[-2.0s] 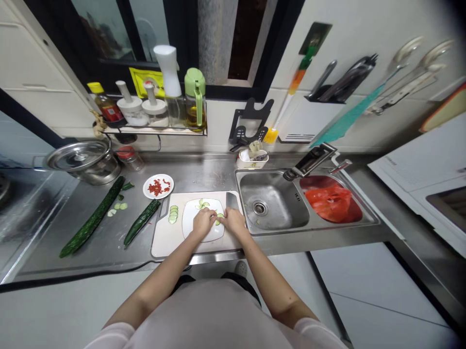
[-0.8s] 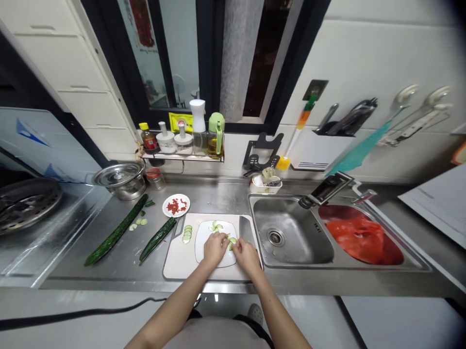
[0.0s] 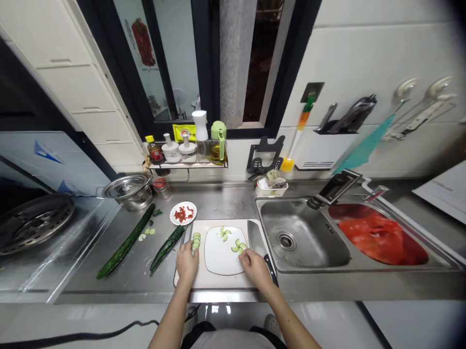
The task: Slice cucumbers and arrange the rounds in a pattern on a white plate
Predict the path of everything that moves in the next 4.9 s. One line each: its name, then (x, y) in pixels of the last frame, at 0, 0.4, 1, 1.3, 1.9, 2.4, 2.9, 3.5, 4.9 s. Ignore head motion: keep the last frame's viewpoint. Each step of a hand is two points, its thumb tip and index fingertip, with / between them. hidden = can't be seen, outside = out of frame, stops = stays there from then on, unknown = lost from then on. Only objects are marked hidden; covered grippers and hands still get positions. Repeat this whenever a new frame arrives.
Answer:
cucumber slice: (194, 246) (195, 246) (206, 237) (217, 234) (223, 233) (223, 235) (222, 234) (223, 237) (224, 262)
left hand: (195, 248)/(193, 241) (193, 249)/(192, 245) (204, 236)/(202, 233) (216, 233)/(214, 228) (219, 229)/(222, 233) (222, 231)/(219, 223) (222, 232)/(215, 220) (226, 232)/(218, 222) (220, 257)/(221, 251)
right hand: (242, 255)/(242, 260) (242, 256)/(241, 261) (234, 244)/(234, 247) (225, 233)/(223, 232) (226, 230)/(225, 231) (225, 238)/(225, 237) (225, 237)/(225, 242) (226, 236)/(228, 245) (227, 260)/(228, 264)

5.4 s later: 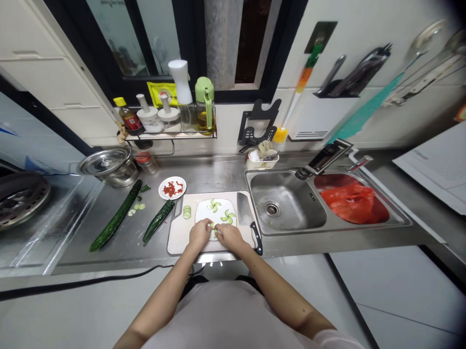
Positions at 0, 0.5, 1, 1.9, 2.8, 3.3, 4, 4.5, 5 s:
cucumber slice: (186, 215) (186, 215) (186, 215) (186, 215) (186, 215) (186, 215) (192, 213) (206, 215) (210, 209)
left hand: (211, 227)/(213, 223) (210, 229)/(212, 224) (210, 230)/(212, 225) (209, 229)/(211, 224) (181, 208)/(156, 200) (187, 215)/(183, 214) (190, 212)/(188, 209) (203, 215)/(200, 206) (198, 203)/(204, 205)
right hand: (218, 232)/(216, 230) (218, 234)/(217, 232) (217, 235)/(217, 233) (216, 237)/(218, 234) (225, 230)/(224, 228) (225, 230)/(224, 228) (225, 227)/(223, 227) (212, 211)/(211, 208) (214, 209)/(212, 207)

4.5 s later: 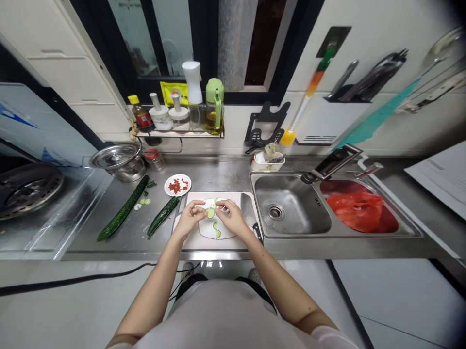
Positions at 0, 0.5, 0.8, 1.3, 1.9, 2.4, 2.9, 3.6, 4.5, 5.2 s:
cucumber slice: (210, 212) (214, 206) (214, 207) (214, 209) (213, 210) (214, 209) (214, 208) (215, 221) (216, 227) (217, 227)
left hand: (208, 212)/(204, 204) (203, 200)/(208, 203) (212, 203)/(215, 201) (214, 206)/(209, 195) (215, 206)/(207, 193) (217, 205)/(210, 193) (216, 205)/(214, 199) (217, 220)/(214, 216) (214, 230)/(214, 229) (214, 229)/(214, 229)
right hand: (216, 209)/(215, 206) (218, 207)/(217, 206) (218, 208)/(216, 206) (216, 212)/(214, 211) (214, 212)/(213, 214) (215, 211)/(215, 215) (215, 210)/(216, 215) (218, 219)/(219, 221) (220, 227)/(220, 227) (220, 226)/(220, 227)

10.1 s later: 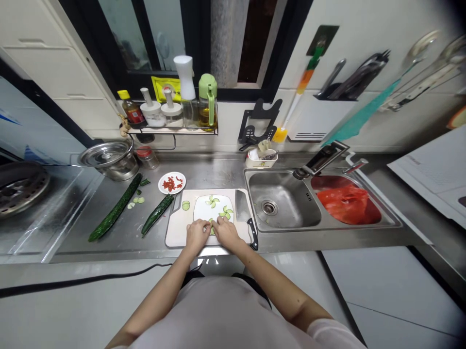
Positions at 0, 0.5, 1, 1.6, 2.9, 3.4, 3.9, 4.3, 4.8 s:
left hand: (209, 225)/(210, 225) (190, 215)/(191, 212) (209, 225)/(210, 223) (209, 227)/(211, 227) (208, 225)/(209, 224) (187, 209)/(187, 207) stops
right hand: (214, 227)/(212, 223) (221, 222)/(218, 218) (216, 226)/(213, 226) (217, 227)/(212, 228) (219, 226)/(213, 223) (228, 219)/(223, 215) (228, 219)/(223, 218) stops

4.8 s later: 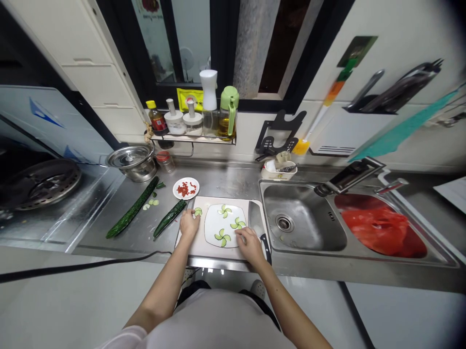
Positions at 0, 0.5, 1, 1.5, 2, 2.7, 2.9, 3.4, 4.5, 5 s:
cucumber slice: (198, 212) (210, 211) (218, 207) (221, 207) (218, 206) (216, 211) (214, 216) (214, 217) stops
left hand: (198, 214)/(195, 212) (207, 208)/(206, 206) (219, 207)/(214, 201) (220, 204)/(216, 195) (218, 203)/(213, 192) (215, 212)/(214, 206) (213, 216)/(213, 211) (209, 218)/(213, 213) stops
right hand: (239, 234)/(234, 233) (234, 221)/(229, 217) (223, 207)/(221, 208) (225, 208)/(221, 207) (220, 207)/(218, 209) (219, 216)/(217, 218) (218, 220)/(215, 222) (217, 220)/(216, 223) (216, 225)/(214, 224) (216, 224)/(214, 223)

